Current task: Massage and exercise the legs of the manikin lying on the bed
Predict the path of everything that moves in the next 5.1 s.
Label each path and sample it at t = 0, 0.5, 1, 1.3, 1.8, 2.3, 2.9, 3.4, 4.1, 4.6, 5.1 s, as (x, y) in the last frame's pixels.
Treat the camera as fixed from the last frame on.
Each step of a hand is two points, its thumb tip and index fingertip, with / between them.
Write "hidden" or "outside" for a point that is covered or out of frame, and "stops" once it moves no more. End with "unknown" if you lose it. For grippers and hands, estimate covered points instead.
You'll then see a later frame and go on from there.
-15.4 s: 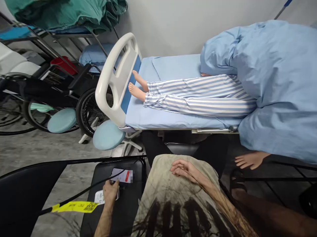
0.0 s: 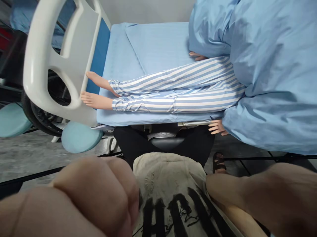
manikin leg in striped pajamas: (166, 80) (166, 80) (166, 80) (167, 83) (160, 74) (161, 81) (158, 81) (153, 80) (154, 80) (157, 79) (157, 79)
manikin leg in striped pajamas: (166, 103) (166, 103) (166, 103) (162, 100) (159, 101) (156, 99) (157, 103) (152, 103) (153, 104) (156, 103) (156, 103)

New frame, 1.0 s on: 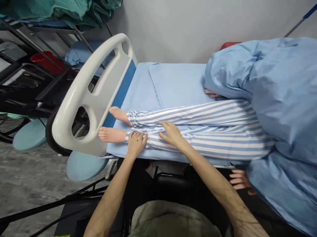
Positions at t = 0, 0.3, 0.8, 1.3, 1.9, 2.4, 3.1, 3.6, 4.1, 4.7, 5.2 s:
manikin leg in striped pajamas: (181, 115) (182, 116) (178, 111) (178, 117) (175, 118) (171, 119) (172, 119) (176, 119) (176, 119) (171, 117) (172, 118)
manikin leg in striped pajamas: (181, 143) (179, 140) (176, 142) (174, 142) (174, 143) (169, 145) (168, 142) (172, 142) (172, 142) (168, 142) (170, 142)
left hand: (147, 135)/(146, 136) (139, 135)/(140, 129) (127, 144)/(132, 140) (117, 141)/(124, 137) (128, 146)/(120, 141) (115, 137)/(115, 135) (127, 117)/(132, 118) (149, 131)/(151, 128) unknown
right hand: (159, 131)/(157, 125) (135, 124)/(134, 114) (127, 118)/(128, 106) (130, 125)/(131, 114) (133, 128)/(133, 118) (152, 140)/(155, 134) (151, 140)/(157, 135) (152, 141)/(157, 135) (160, 142)/(163, 135) (167, 139)/(173, 136) (167, 139)/(173, 136)

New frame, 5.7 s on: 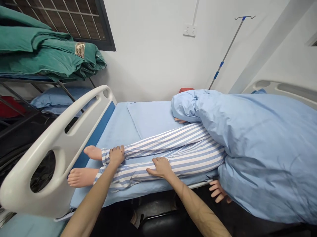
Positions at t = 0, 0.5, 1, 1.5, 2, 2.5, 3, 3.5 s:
left hand: (124, 154)/(124, 147) (128, 180)/(130, 168) (127, 185)/(129, 172) (128, 185)/(130, 172) (125, 146)/(127, 154) (126, 139)/(128, 146) (138, 133)/(138, 141) (149, 131)/(149, 137)
right hand: (148, 170)/(155, 164) (152, 181)/(152, 162) (152, 185)/(153, 165) (159, 184)/(158, 165) (142, 146)/(145, 154) (129, 138)/(133, 144) (141, 130)/(145, 138) (154, 126)/(155, 134)

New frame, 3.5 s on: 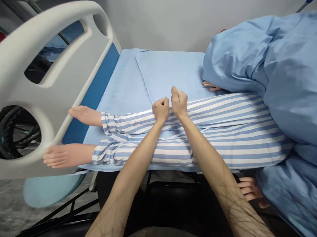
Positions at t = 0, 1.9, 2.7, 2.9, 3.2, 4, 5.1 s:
left hand: (164, 95)/(163, 105) (229, 86)/(225, 96) (129, 94)/(135, 107) unknown
right hand: (173, 87)/(172, 101) (241, 82)/(225, 90) (156, 102)/(159, 110) (130, 108)/(132, 115) (122, 101)/(126, 110) (138, 98)/(138, 109) (150, 93)/(148, 103)

